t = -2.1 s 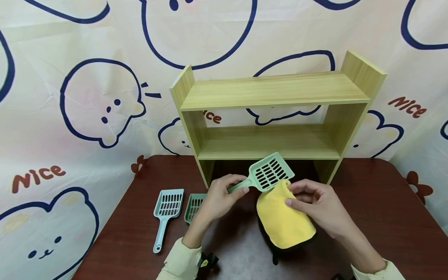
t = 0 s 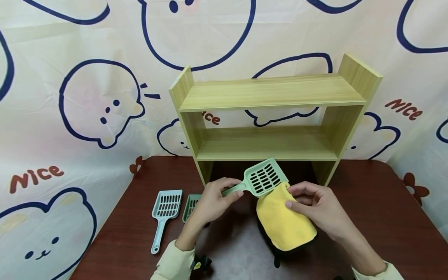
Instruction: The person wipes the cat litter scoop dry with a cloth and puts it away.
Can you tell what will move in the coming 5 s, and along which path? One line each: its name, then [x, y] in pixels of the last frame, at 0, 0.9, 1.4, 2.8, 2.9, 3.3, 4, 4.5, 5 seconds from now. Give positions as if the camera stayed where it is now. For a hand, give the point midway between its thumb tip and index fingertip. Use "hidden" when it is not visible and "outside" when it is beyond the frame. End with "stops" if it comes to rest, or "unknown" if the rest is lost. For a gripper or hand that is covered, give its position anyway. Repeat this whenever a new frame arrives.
light green litter scoop: [258, 180] [259, 182] [262, 182] [257, 183] [256, 183] [252, 182] [237, 179] [212, 162] [202, 139]
yellow cloth with dark backing: [285, 220] [282, 223] [280, 225] [279, 222] [281, 220] [293, 216] [303, 214] [305, 219] [305, 224]
left hand: [239, 189] [240, 191] [242, 192] [240, 192] [238, 191] [234, 191] [216, 188] [190, 173] [178, 154]
right hand: [282, 199] [277, 202] [274, 203] [275, 200] [277, 198] [290, 194] [303, 189] [306, 193] [306, 198]

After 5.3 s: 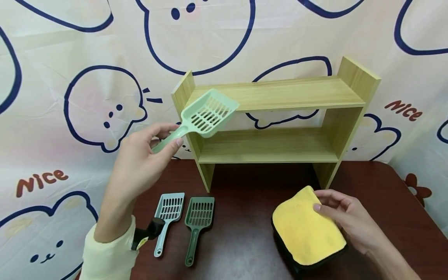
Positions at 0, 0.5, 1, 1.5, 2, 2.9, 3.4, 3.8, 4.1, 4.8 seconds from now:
light green litter scoop: [199, 120] [205, 96] [210, 91] [214, 92] stops
dark green litter scoop: [199, 221] [199, 221] [199, 221] [199, 221] [199, 221] [199, 221] [199, 221] [201, 218] [203, 218] [209, 218]
left hand: [178, 135] [186, 109] [195, 101] [200, 101] [184, 120] [188, 210] [189, 229] [191, 237] [190, 238] [188, 234]

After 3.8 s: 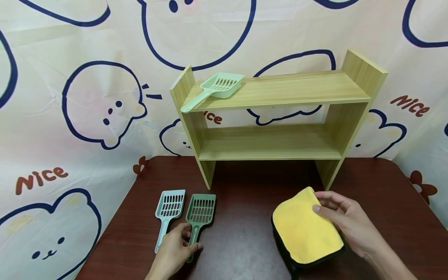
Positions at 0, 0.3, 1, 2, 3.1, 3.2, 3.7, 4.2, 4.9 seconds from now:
dark green litter scoop: [199, 218] [201, 217] [208, 217] [232, 210] [269, 221] [269, 221] [267, 220] stops
yellow cloth with dark backing: [307, 228] [307, 228] [307, 228] [309, 235] [300, 239] [299, 240] [292, 240] stops
left hand: [192, 235] [191, 235] [189, 231] [213, 217] [249, 226] [251, 226] [256, 226] [251, 226] [249, 227]
right hand: [310, 201] [309, 201] [310, 201] [304, 204] [289, 209] [286, 210] [276, 212] [287, 208] [285, 209]

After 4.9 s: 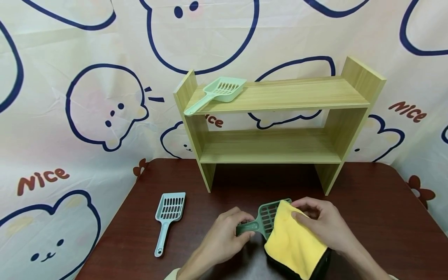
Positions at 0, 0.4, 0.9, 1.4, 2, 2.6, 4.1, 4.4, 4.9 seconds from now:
dark green litter scoop: [267, 221] [265, 221] [266, 214] [263, 209] [266, 204] [267, 195] [253, 187] [261, 189] [267, 189]
yellow cloth with dark backing: [295, 241] [288, 241] [294, 233] [297, 225] [290, 222] [295, 214] [310, 198] [303, 201] [292, 208]
left hand: [250, 230] [255, 228] [248, 222] [246, 217] [256, 212] [249, 205] [233, 194] [239, 197] [246, 199]
right hand: [286, 211] [275, 212] [289, 205] [292, 197] [278, 195] [292, 186] [312, 176] [305, 176] [293, 182]

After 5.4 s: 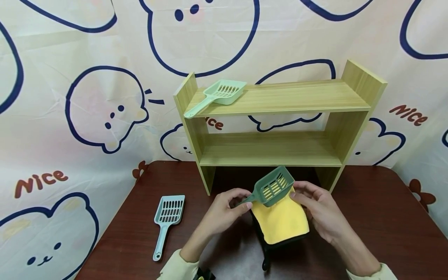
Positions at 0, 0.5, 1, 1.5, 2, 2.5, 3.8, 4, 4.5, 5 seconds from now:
dark green litter scoop: [267, 191] [263, 195] [264, 197] [268, 193] [268, 194] [265, 198] [266, 196] [265, 198] [262, 202] [264, 209]
yellow cloth with dark backing: [282, 217] [292, 216] [294, 217] [283, 220] [285, 222] [294, 216] [288, 221] [296, 216] [304, 209] [302, 209]
left hand: [248, 202] [242, 203] [242, 204] [248, 203] [248, 205] [245, 207] [245, 205] [244, 206] [238, 207] [239, 212]
right hand: [286, 190] [292, 187] [292, 189] [284, 192] [286, 192] [291, 189] [287, 191] [294, 187] [299, 186] [298, 187]

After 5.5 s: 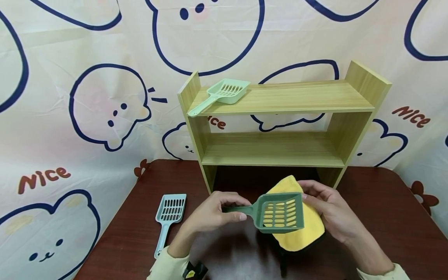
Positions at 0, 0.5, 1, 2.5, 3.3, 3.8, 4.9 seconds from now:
dark green litter scoop: [270, 212] [273, 213] [266, 212] [267, 209] [272, 205] [271, 204] [255, 193]
yellow cloth with dark backing: [297, 215] [293, 216] [303, 214] [304, 213] [295, 215] [294, 216] [310, 215]
left hand: [245, 213] [248, 214] [242, 212] [244, 211] [248, 207] [247, 207] [233, 199]
right hand: [293, 190] [290, 193] [298, 189] [297, 188] [290, 187] [289, 188] [305, 189]

